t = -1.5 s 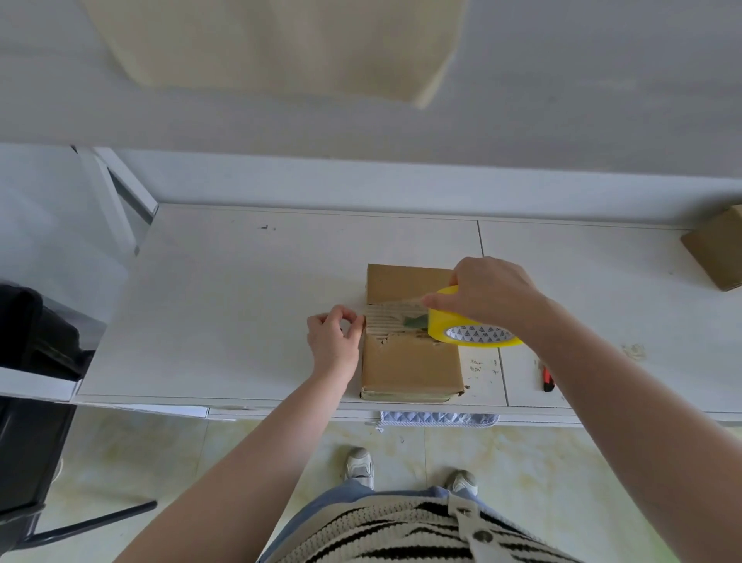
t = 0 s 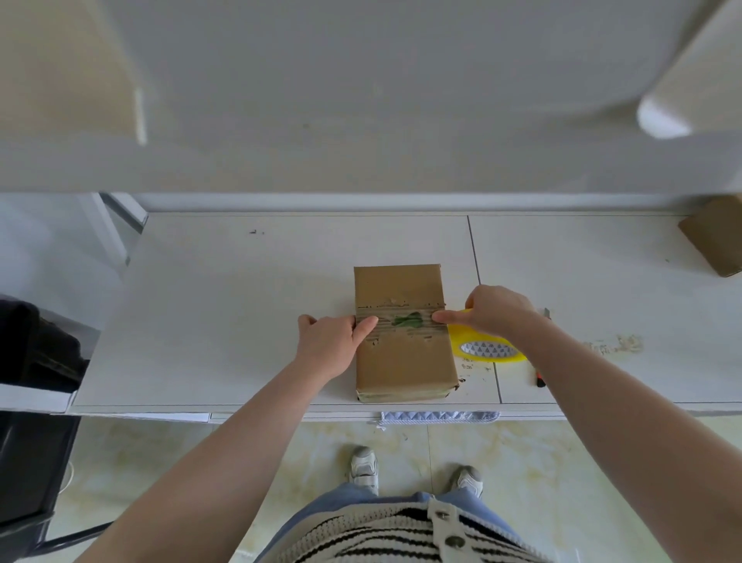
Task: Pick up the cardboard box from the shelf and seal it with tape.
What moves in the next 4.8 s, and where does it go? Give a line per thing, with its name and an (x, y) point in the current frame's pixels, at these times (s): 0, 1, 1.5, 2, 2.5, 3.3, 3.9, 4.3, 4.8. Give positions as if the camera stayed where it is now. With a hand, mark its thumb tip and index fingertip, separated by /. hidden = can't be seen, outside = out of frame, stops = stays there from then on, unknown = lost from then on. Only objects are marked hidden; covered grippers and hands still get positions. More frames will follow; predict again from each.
cardboard box with white shipping label: (403, 332) (378, 331) (363, 331) (344, 327) (358, 327) (367, 328) (341, 323) (374, 320) (359, 329)
yellow roll of packing tape: (488, 338) (471, 335) (440, 326) (457, 317) (443, 331) (440, 335) (441, 328) (447, 311) (382, 313)
left hand: (370, 312)/(349, 345) (392, 302)/(372, 258) (397, 295)/(345, 254) (351, 292)/(312, 256) (351, 305)/(341, 282) (383, 298)/(369, 254) (376, 309)/(332, 248) (367, 304)/(332, 257) (320, 303)/(324, 297)
right hand: (430, 315)/(480, 324) (425, 305)/(469, 314) (408, 267)/(429, 287) (386, 288)/(437, 287) (379, 301)/(418, 294) (382, 307)/(431, 312) (388, 296)/(436, 312) (402, 279)/(444, 289) (326, 282)/(375, 286)

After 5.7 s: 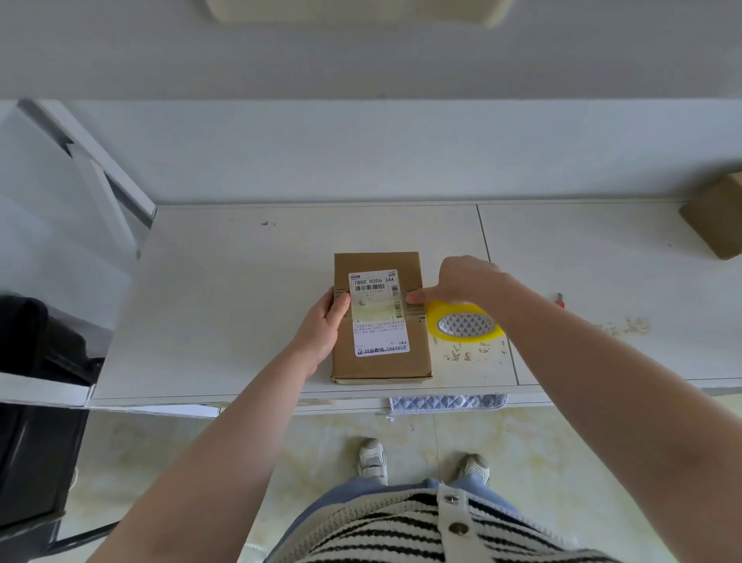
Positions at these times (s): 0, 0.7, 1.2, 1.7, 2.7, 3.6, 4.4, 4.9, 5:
cardboard box with white shipping label: (380, 317) (382, 315) (382, 317) (373, 319) (409, 319) (396, 321) (384, 322) (362, 318) (359, 318)
yellow roll of packing tape: (466, 318) (461, 321) (476, 317) (484, 320) (478, 294) (473, 324) (482, 326) (439, 314) (431, 313)
left hand: (347, 294)/(356, 293) (400, 288)/(374, 247) (403, 291)/(379, 247) (438, 306)/(363, 251) (405, 289)/(392, 275) (374, 290)/(342, 259) (389, 289)/(366, 246) (369, 286)/(333, 252) (362, 285)/(325, 254)
right hand: (403, 296)/(451, 294) (403, 294)/(448, 304) (421, 298)/(466, 303) (454, 287)/(474, 304) (413, 266)/(460, 266) (418, 296)/(456, 301) (433, 284)/(476, 308) (387, 275)/(437, 291) (400, 275)/(442, 293)

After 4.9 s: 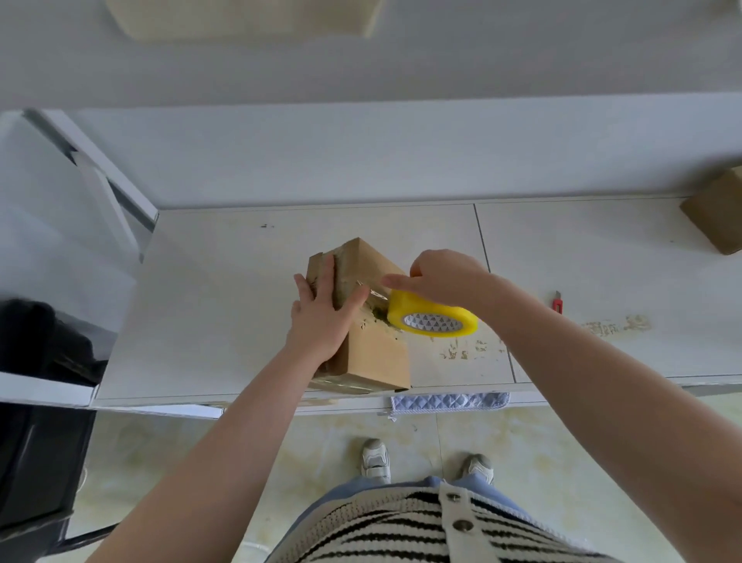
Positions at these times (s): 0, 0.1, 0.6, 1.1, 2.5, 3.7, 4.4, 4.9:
cardboard box with white shipping label: (357, 317) (354, 318) (398, 321) (401, 329) (405, 331) (400, 320) stops
yellow roll of packing tape: (432, 312) (425, 311) (451, 293) (496, 304) (487, 322) (498, 304) (486, 303) (486, 303)
red and black utility knife: (558, 315) (558, 315) (558, 315) (558, 315) (558, 315) (558, 315) (567, 251) (490, 308)
left hand: (364, 286)/(328, 253) (356, 285)/(320, 254) (371, 293)/(348, 271) (362, 309)/(353, 280) (440, 306)/(417, 258) (433, 291)/(410, 246) (433, 291)/(412, 246) (426, 293)/(406, 247)
right hand: (380, 274)/(431, 289) (393, 274)/(436, 291) (419, 265)/(460, 279) (426, 283)/(478, 277) (456, 301)/(483, 318) (454, 286)/(486, 285) (549, 252)/(545, 253) (462, 291)/(477, 309)

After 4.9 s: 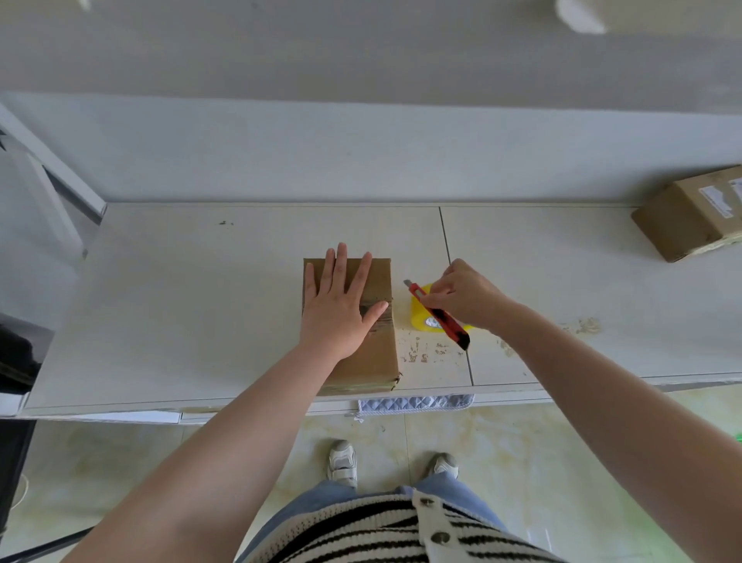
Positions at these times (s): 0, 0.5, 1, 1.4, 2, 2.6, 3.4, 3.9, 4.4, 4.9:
yellow roll of packing tape: (442, 308) (442, 308) (442, 308) (441, 310) (464, 329) (451, 322) (450, 317) (459, 304) stops
red and black utility knife: (438, 315) (440, 322) (501, 344) stops
left hand: (384, 297)/(365, 250) (384, 298)/(365, 250) (384, 298)/(365, 250) (385, 299)/(366, 252) (384, 298)/(365, 250) (442, 292)/(432, 275) (447, 272)/(437, 246) (454, 274)/(445, 275) (418, 250)/(417, 257) (408, 259)/(400, 250)
right hand: (420, 296)/(434, 314) (419, 301)/(429, 311) (505, 322)/(507, 326) (404, 307)/(393, 294) (438, 315)/(434, 314) (453, 296)/(436, 280) (462, 270)/(457, 287) (459, 271)/(457, 286) (489, 270)/(481, 271) (486, 286)/(478, 272)

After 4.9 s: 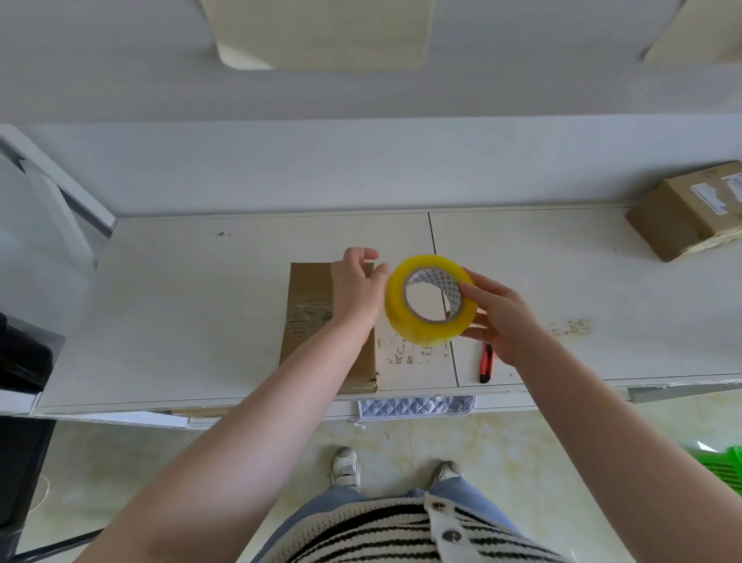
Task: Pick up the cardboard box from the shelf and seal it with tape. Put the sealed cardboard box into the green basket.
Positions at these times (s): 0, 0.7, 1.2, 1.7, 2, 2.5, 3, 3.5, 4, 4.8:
cardboard box with white shipping label: (329, 327) (330, 327) (333, 326) (329, 315) (339, 318) (330, 315) (336, 290) (395, 301) (722, 435) outside
yellow roll of packing tape: (431, 300) (447, 319) (447, 319) (447, 319) (447, 319) (447, 319) (447, 319) (447, 319) (447, 319) hidden
left hand: (381, 262)/(375, 254) (318, 311)/(298, 317) (324, 309)/(283, 277) (338, 280)/(306, 250) (334, 271)/(323, 279) (328, 282)/(327, 282) (282, 268)/(299, 276) (382, 276)/(381, 278) (720, 407)/(688, 392) outside
right hand: (460, 287)/(453, 273) (351, 308)/(362, 300) (357, 301)/(359, 309) (368, 285)/(360, 279) (345, 283)/(360, 279) (357, 281)/(352, 277) (358, 280)/(358, 277) (420, 291)/(420, 280) outside outside

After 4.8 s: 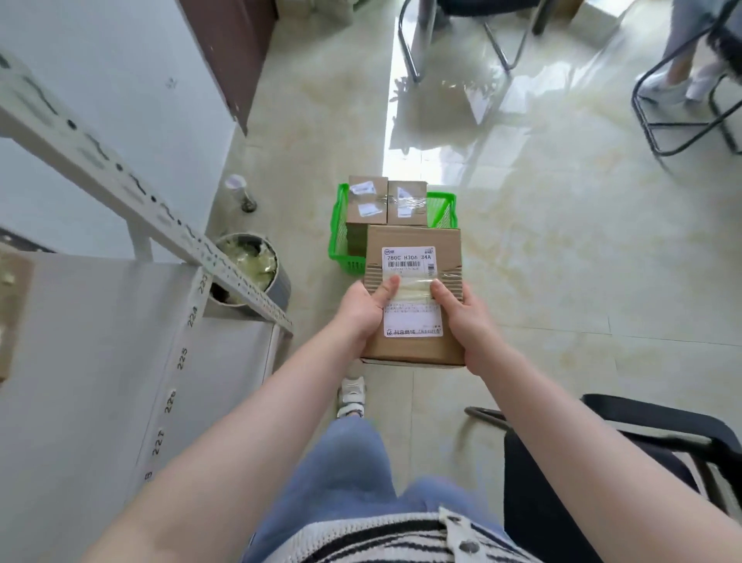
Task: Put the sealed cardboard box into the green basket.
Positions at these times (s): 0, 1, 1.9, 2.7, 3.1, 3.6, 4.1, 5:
cardboard box with white shipping label: (413, 295) (471, 180) (441, 202) (440, 200) (441, 199) (440, 194) (440, 194) hidden
left hand: (398, 275)/(397, 287) (459, 175)/(434, 180) (426, 205)/(398, 188) (418, 203)/(382, 189) (417, 202)/(381, 186) (415, 191)/(383, 180) (398, 170)/(391, 181) (64, 438)/(80, 426)
right hand: (432, 280)/(432, 274) (480, 186)/(479, 187) (446, 205)/(456, 205) (446, 202)/(455, 201) (442, 205)/(457, 201) (446, 195)/(468, 195) (425, 166)/(425, 170) (129, 344)/(137, 349)

